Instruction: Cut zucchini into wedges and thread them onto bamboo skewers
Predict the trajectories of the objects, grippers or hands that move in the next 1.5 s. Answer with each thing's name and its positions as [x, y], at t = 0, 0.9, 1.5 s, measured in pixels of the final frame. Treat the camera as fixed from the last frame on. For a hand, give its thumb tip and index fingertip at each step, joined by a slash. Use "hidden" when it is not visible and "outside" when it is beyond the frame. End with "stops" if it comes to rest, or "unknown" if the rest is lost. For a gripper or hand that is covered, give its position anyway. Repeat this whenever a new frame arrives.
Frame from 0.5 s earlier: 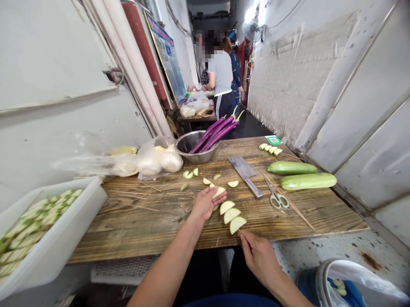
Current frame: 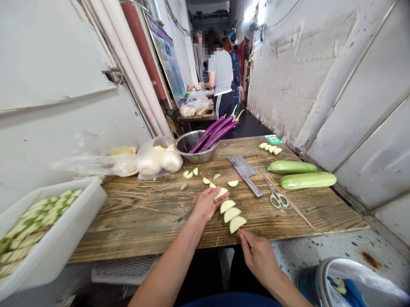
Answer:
bamboo skewer with zucchini wedges: [232, 214] [231, 213] [229, 201]
right hand: [242, 236]/[237, 240] [241, 235]/[236, 240] [238, 224]/[232, 222]

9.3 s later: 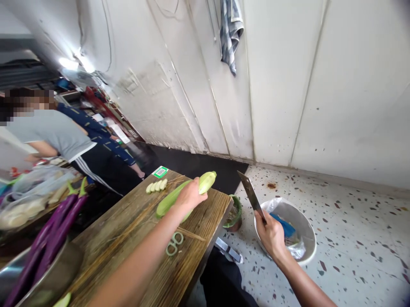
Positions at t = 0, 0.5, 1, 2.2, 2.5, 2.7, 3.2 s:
steel cleaver: [250, 194] [245, 205] [267, 217] [297, 233] [304, 221] [312, 208] [283, 240]
pale green zucchini: [197, 189] [223, 230] [249, 253] [267, 232] [269, 241] [267, 262] [256, 260]
left hand: [205, 193]/[202, 185] [238, 211]/[239, 209] [270, 240]/[268, 232] [278, 235]/[266, 214] [248, 223]/[271, 228] [272, 259]/[280, 257] [270, 269]/[266, 247]
right hand: [256, 213]/[254, 212] [267, 221]/[260, 208] [294, 238]/[284, 223] [296, 240]/[284, 247] unknown

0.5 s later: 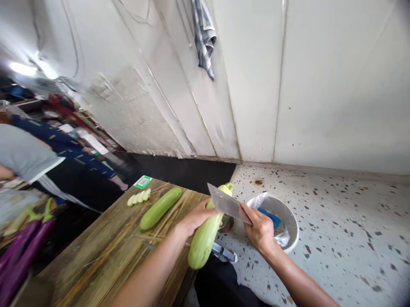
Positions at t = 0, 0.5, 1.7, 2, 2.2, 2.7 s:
steel cleaver: [225, 203] [246, 211] [277, 222] [280, 210] [284, 197] [260, 230]
pale green zucchini: [208, 230] [233, 248] [249, 226] [251, 233] [251, 254] [241, 253]
left hand: [219, 210]/[222, 207] [250, 232]/[249, 225] [257, 226]/[247, 209] [229, 219]/[251, 220] [252, 249]/[261, 246] [253, 259]/[250, 239]
right hand: [248, 215]/[241, 204] [271, 227]/[262, 214] [276, 228]/[267, 237] unknown

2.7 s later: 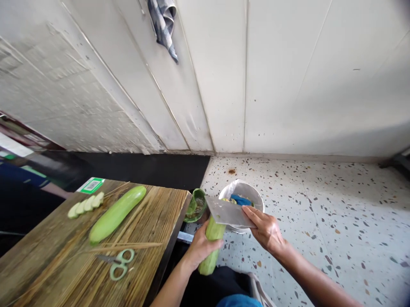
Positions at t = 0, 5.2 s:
steel cleaver: [227, 213] [262, 232]
right hand: [251, 218]/[242, 206] [261, 229]/[262, 234]

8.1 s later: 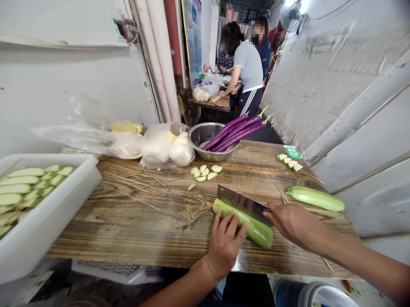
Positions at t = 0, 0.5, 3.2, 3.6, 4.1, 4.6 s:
steel cleaver: [243, 204] [241, 204] hidden [241, 212] [248, 217] [269, 235]

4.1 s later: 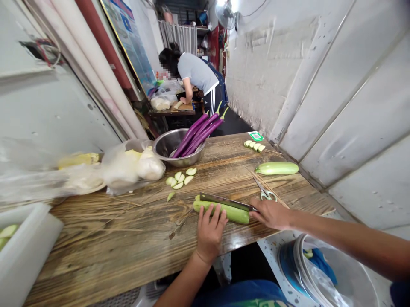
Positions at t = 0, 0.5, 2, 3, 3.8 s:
steel cleaver: [225, 202] [246, 210] [313, 231] [256, 218] [241, 213]
pale green zucchini: [222, 211] [223, 210] [217, 173] [212, 229] [209, 229]
lengthwise zucchini half: hidden hidden [222, 166] [217, 177] [217, 177]
left hand: [225, 220]/[227, 212] [225, 219]/[228, 211] [220, 175]/[217, 167] [218, 230]/[220, 215] [222, 220]/[228, 215]
right hand: [252, 212]/[253, 208] [277, 214]/[270, 213] [323, 264]/[322, 256] [277, 240]/[276, 241] [265, 230]/[262, 228]

